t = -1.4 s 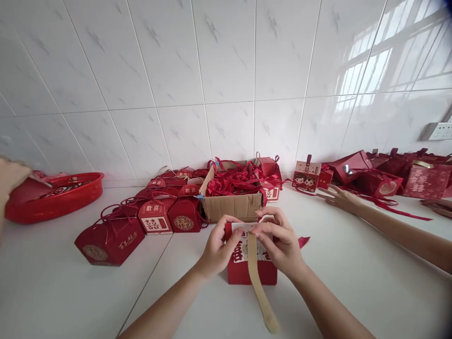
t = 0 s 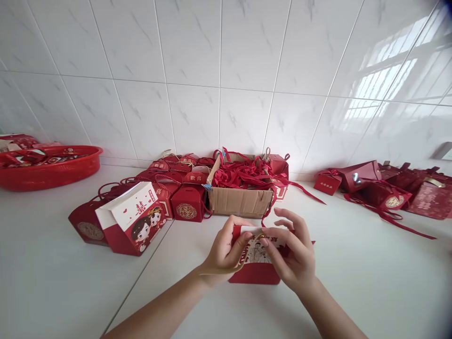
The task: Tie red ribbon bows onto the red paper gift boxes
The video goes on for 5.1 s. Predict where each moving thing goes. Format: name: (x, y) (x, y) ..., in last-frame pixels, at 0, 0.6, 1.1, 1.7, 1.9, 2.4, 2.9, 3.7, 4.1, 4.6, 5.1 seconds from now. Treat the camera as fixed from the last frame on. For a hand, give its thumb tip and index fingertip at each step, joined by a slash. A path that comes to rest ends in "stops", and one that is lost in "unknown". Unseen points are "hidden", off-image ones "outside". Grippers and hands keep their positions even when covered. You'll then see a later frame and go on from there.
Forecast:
red gift box with white printed flap: (257, 257) (257, 257) (256, 257) (262, 245) (257, 251) (258, 251) (261, 253) (257, 253) (254, 251) (256, 251) (258, 247)
tan strap handle: (233, 267) (237, 223) (231, 246) (237, 245) (239, 257) (236, 250) (237, 250) (235, 258) (235, 259) (233, 258) (238, 242)
left hand: (250, 232)/(252, 230) (250, 231)/(253, 228) (245, 244)/(253, 240) (236, 239)/(243, 231) (243, 247)/(247, 246) (248, 243)/(254, 244) (249, 248)/(255, 248) (246, 266)/(251, 257) (250, 272)/(252, 259) (252, 261)/(251, 259) (252, 246)/(253, 228)
right hand: (268, 238)/(265, 234) (272, 233)/(273, 230) (265, 246)/(275, 245) (265, 253)/(275, 253) (261, 261)/(269, 258) (260, 265)/(266, 261) (260, 267)/(268, 262) (259, 264)/(268, 263) (261, 260)/(272, 266) (261, 257)/(273, 264) (261, 252)/(273, 260)

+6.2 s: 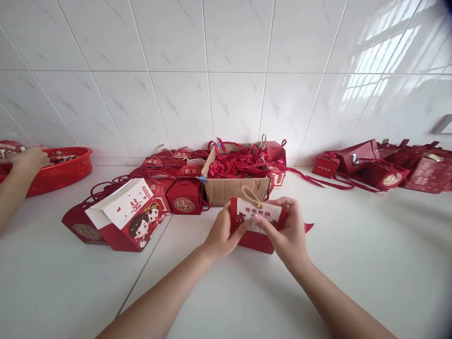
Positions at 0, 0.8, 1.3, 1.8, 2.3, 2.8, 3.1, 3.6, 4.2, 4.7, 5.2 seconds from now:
red gift box with white printed flap: (257, 224) (351, 165) (326, 172) stops
tan strap handle: (251, 196) (372, 131) (333, 152) stops
left hand: (248, 222)/(243, 202) (238, 211)/(236, 203) (241, 214)/(240, 211) (244, 230)/(246, 230) (245, 229)/(246, 231) (246, 229)/(247, 231) (245, 230)/(247, 230) (243, 216)/(246, 196) (230, 204)/(232, 194) (225, 225)/(229, 210) (226, 234)/(229, 216)
right hand: (257, 217)/(274, 207) (330, 178)/(363, 176) (313, 204)/(310, 203) (300, 209)/(294, 205) (292, 220)/(283, 212) (283, 214)/(281, 216) (289, 211)/(286, 210) (293, 211)/(291, 214) (296, 209)/(292, 211) (300, 191)/(295, 191) (217, 192)/(216, 195)

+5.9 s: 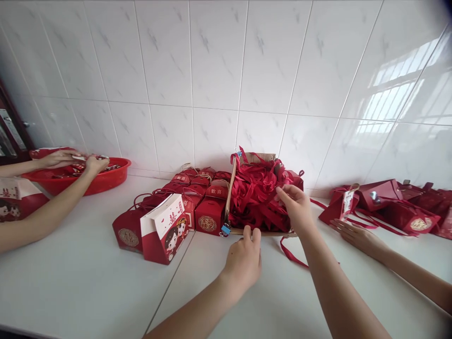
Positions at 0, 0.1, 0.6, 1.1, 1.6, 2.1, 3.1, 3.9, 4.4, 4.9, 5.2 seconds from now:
short dark red strap handle: hidden hidden hidden hidden hidden hidden (280, 259) (273, 267) (263, 264) (270, 266) (271, 262)
left hand: (254, 251)/(256, 236) (254, 250)/(256, 236) (255, 251)/(256, 236) (258, 254)/(257, 239) (257, 254)/(257, 241) (255, 251)/(256, 239) (269, 248)/(267, 257) (277, 248)/(273, 259) (274, 243)/(266, 256) (273, 248)/(268, 260) (277, 250)/(272, 259)
right hand: (277, 187)/(278, 192) (288, 183)/(290, 188) (278, 186)/(281, 185) (234, 214)/(234, 211) (236, 216)/(238, 212) (237, 206)/(237, 208) (280, 249)/(274, 249) (277, 256)/(267, 254) (274, 257)/(263, 250) (274, 256)/(268, 256) (273, 257)/(267, 255)

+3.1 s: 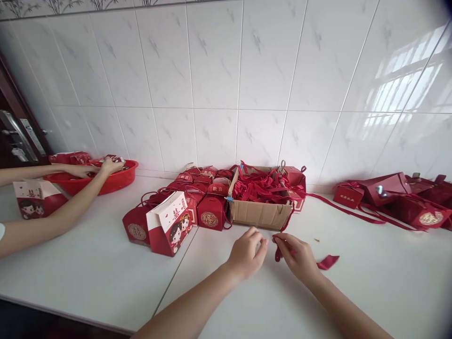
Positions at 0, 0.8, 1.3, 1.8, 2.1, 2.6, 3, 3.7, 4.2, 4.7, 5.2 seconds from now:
red and white gift box with cartoon couple: (170, 224) (170, 224) (170, 224) (170, 224) (170, 224) (170, 224) (170, 224) (170, 224) (170, 224) (177, 220) (223, 236)
short dark red strap handle: (278, 250) (271, 258) (261, 255) (269, 257) (269, 254) (277, 255) (272, 249) (272, 252) (278, 248) (290, 249) (290, 252)
left hand: (267, 241)/(266, 249) (275, 240)/(272, 251) (271, 235)/(265, 249) (271, 240)/(267, 252) (275, 242)/(270, 251) (273, 241)/(270, 249) (271, 242)/(270, 250) (277, 248)/(272, 255) (266, 237)/(263, 237) (170, 212)/(154, 208) (217, 222)/(212, 216)
right hand: (278, 241)/(273, 241) (275, 248)/(266, 246) (272, 249)/(262, 242) (272, 247)/(267, 248) (271, 249)/(266, 247) (272, 249)/(272, 248) (272, 248)/(272, 249) (278, 254)/(274, 258) (280, 251)/(277, 253) (285, 246)/(282, 249) (291, 244)/(290, 247)

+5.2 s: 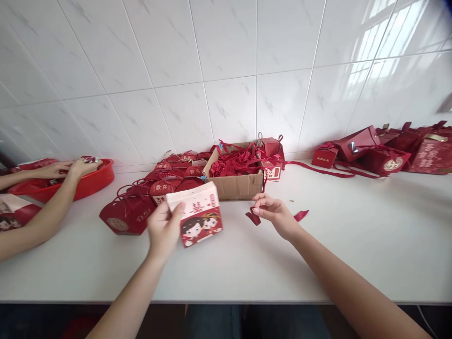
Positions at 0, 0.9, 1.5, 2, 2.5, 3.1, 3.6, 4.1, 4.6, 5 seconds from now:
red and white gift box with cartoon couple: (198, 215) (250, 220) (250, 223) (262, 214) (261, 212) (256, 221) (251, 216) (257, 214) (252, 221) (252, 222)
short dark red strap handle: (254, 217) (255, 214) (253, 211) (258, 215) (261, 210) (240, 215) (233, 197) (240, 203) (235, 216) (234, 220)
left hand: (183, 203)/(181, 199) (244, 200)/(244, 202) (246, 206)/(246, 207) (255, 219)/(253, 217) (261, 219)/(259, 223) (231, 219)/(230, 215) (230, 190)/(230, 183) (242, 204)/(248, 190) (241, 210)/(251, 212) (242, 215)/(255, 214)
right hand: (253, 210)/(255, 212) (253, 204)/(255, 209) (256, 205)/(259, 202) (262, 194)/(274, 196) (266, 193)/(277, 196) (259, 202)/(270, 202) (255, 217)/(265, 214) (256, 219)/(265, 217) (252, 229)/(259, 223) (252, 230)/(259, 224)

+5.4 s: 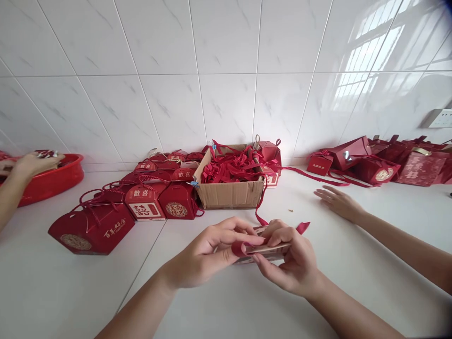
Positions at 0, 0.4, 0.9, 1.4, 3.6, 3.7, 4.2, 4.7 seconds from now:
red and white gift box with cartoon couple: (260, 246) (257, 243) (256, 240) (255, 238) (242, 226) (241, 224) (321, 168) (284, 168)
short dark red strap handle: (239, 249) (241, 249) (240, 245) (241, 244) (238, 195) (234, 194) (346, 152) (289, 149)
left hand: (247, 249)/(266, 242) (251, 255)/(256, 247) (250, 245)/(253, 244) (247, 242)/(251, 240) (238, 219)/(236, 210) (233, 217)/(230, 205) (230, 210)/(229, 204) (234, 214)/(235, 212)
right hand: (258, 255)/(270, 251) (259, 250)/(274, 247) (257, 246)/(269, 247) (255, 243)/(259, 238) unknown

